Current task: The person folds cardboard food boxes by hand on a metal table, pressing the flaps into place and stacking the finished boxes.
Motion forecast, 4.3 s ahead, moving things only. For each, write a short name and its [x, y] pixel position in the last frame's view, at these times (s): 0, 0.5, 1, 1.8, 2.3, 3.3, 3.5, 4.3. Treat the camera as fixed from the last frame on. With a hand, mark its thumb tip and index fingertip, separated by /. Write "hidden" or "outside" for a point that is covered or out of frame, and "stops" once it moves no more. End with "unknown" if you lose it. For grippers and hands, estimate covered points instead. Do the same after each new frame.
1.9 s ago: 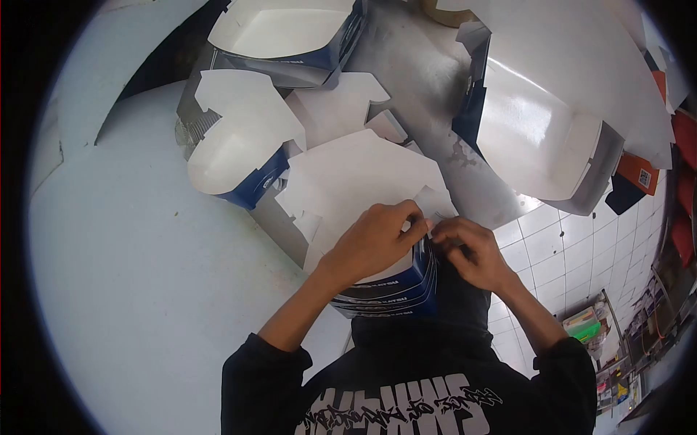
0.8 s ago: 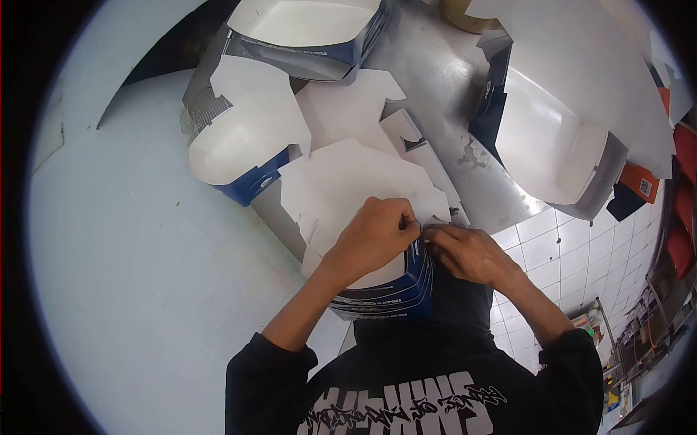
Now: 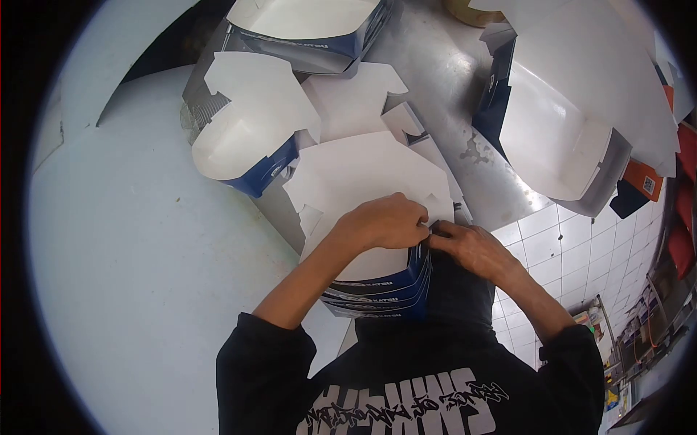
stack of nested blue and white food boxes: [368, 223] [371, 225] [372, 229] [375, 264] [364, 266] [260, 331] [293, 345] [317, 329]
blue and white cardboard food box: [387, 312] [387, 312] [387, 312] [387, 312] [385, 321] [304, 340] [336, 362] [357, 326]
blue and white food box with orange lid: [566, 122] [566, 122] [566, 122] [566, 122] [566, 122] hidden hidden [467, 389]
left hand: [419, 229]/[415, 224] [430, 228]/[419, 232] [427, 230]/[419, 239] [406, 303]/[408, 242] [370, 314]/[372, 284] [308, 380]/[289, 355] [344, 381]/[327, 353] [359, 368]/[342, 332]
right hand: [447, 242]/[426, 241] [446, 246]/[428, 244] [441, 247]/[429, 243] [434, 300]/[452, 243] [407, 329]/[444, 245] unknown

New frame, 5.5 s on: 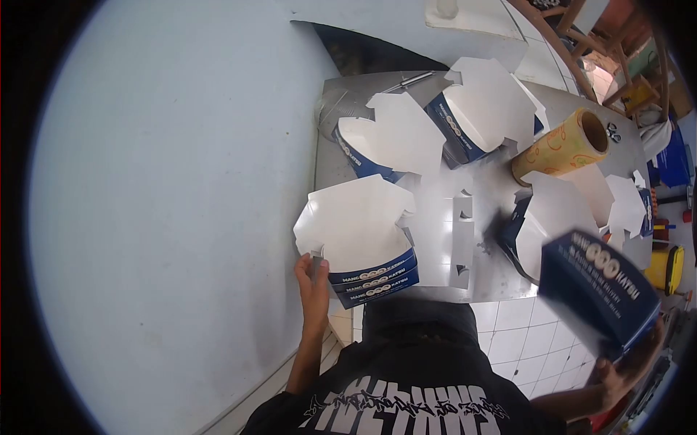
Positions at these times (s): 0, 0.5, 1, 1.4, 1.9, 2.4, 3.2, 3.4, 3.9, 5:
stack of nested blue and white food boxes: [363, 245] [361, 246] [354, 271] [357, 272] [362, 267] [345, 288] [330, 234] [327, 227] [347, 227] [347, 227]
blue and white cardboard food box: [379, 291] [378, 293] [395, 272] [402, 270] [411, 251] [396, 260] [475, 234] [465, 253] [412, 268] [405, 281]
blue and white food box with orange lid: [599, 294] [392, 139] [356, 142] stops
left hand: [326, 260]/[309, 252] [326, 266]/[328, 263] [328, 288]/[319, 267] [340, 277]/[337, 261] [342, 263]/[349, 252] [334, 265]/[341, 251] [315, 258]/[307, 246] [316, 252]/[305, 248] [376, 278]/[351, 241] [366, 294]/[352, 273]
right hand: [600, 362]/[655, 313] [420, 262]/[432, 235] [378, 315]/[402, 251] [387, 305]/[406, 242] [407, 286]/[428, 222] [430, 282]/[450, 219] [531, 257]/[528, 236] [522, 271]/[513, 250] [482, 263]/[468, 258] [456, 232]/[453, 237]

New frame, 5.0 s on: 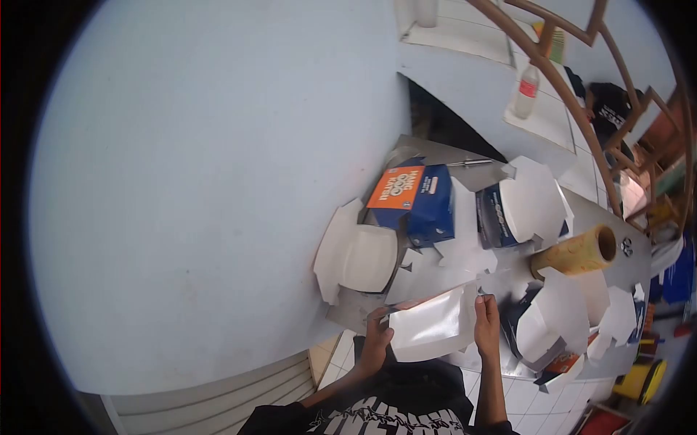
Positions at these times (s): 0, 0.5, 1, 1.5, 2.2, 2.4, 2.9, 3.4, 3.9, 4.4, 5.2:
blue and white cardboard food box: [433, 324] [356, 277] [347, 256] [358, 244] [373, 255] stops
blue and white food box with orange lid: [413, 199] [413, 199] [417, 196] [500, 223] [471, 265] [473, 268] [470, 268] [476, 273] [465, 266] [469, 262] [463, 258]
left hand: [391, 328]/[384, 307] [345, 324]/[334, 310] [350, 297]/[332, 294] [351, 274]/[338, 271] [452, 302]/[422, 271] [456, 310]/[422, 271] [451, 303]/[417, 273] [460, 317]/[419, 276] [451, 304]/[411, 273] [449, 311]/[412, 271] [444, 311]/[400, 272]
right hand: [479, 299]/[475, 303] [385, 244]/[394, 236] [423, 219]/[439, 190] [517, 247]/[524, 237] [499, 290]/[500, 283] [504, 295]/[497, 293] [502, 296]/[490, 298] [508, 302]/[491, 292] [497, 297]/[475, 299] [487, 306]/[473, 310] [470, 305]/[465, 300]

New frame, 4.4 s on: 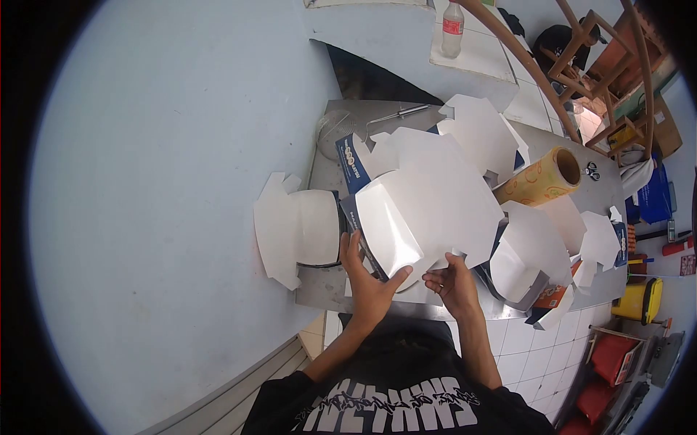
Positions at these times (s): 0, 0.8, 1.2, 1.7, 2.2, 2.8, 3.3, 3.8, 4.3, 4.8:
blue and white food box with orange lid: [419, 212] [412, 209] [339, 217] [298, 234] [298, 234] [298, 234] hidden hidden hidden hidden
blue and white cardboard food box: [364, 161] [364, 161] [364, 161] [367, 167] [384, 168] [292, 217] [291, 230] [288, 228] [295, 245] [315, 238]
blue and white cardboard food box: [479, 130] [479, 130] [479, 130] [479, 130] [479, 130] [479, 130] [479, 130] [451, 119] [287, 141] [296, 194]
left hand: [405, 268]/[353, 234] [398, 269]/[342, 238] [354, 277]/[323, 271] [331, 295]/[320, 290] [358, 260]/[354, 248] [287, 295]/[295, 280] [323, 284]/[313, 271] [335, 286]/[306, 278] [342, 289]/[306, 285] [343, 289]/[310, 281]
right hand: [448, 254]/[434, 261] [429, 257]/[424, 253] [388, 221]/[389, 195] [330, 160]/[342, 142] [381, 183]/[380, 186] [374, 227]/[374, 222] [399, 173]/[402, 144] [449, 171]/[457, 159] [369, 199]/[363, 188] [391, 188]/[393, 176]

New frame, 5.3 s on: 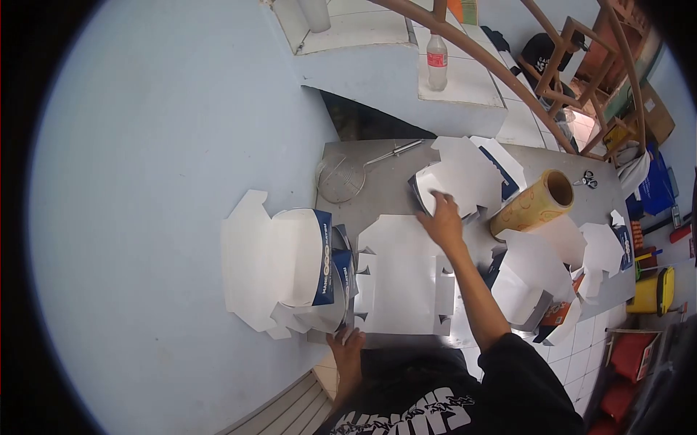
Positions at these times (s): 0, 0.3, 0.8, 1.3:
blue and white cardboard food box: [455, 183] [456, 185] [442, 238] [456, 262]
left hand: [360, 333]/[332, 324] [400, 334]/[389, 313] [399, 264]/[421, 260] [406, 288]/[407, 270]
right hand: [419, 216]/[433, 192] [443, 226]/[446, 218] [452, 305]/[456, 289] [472, 306]/[468, 300]

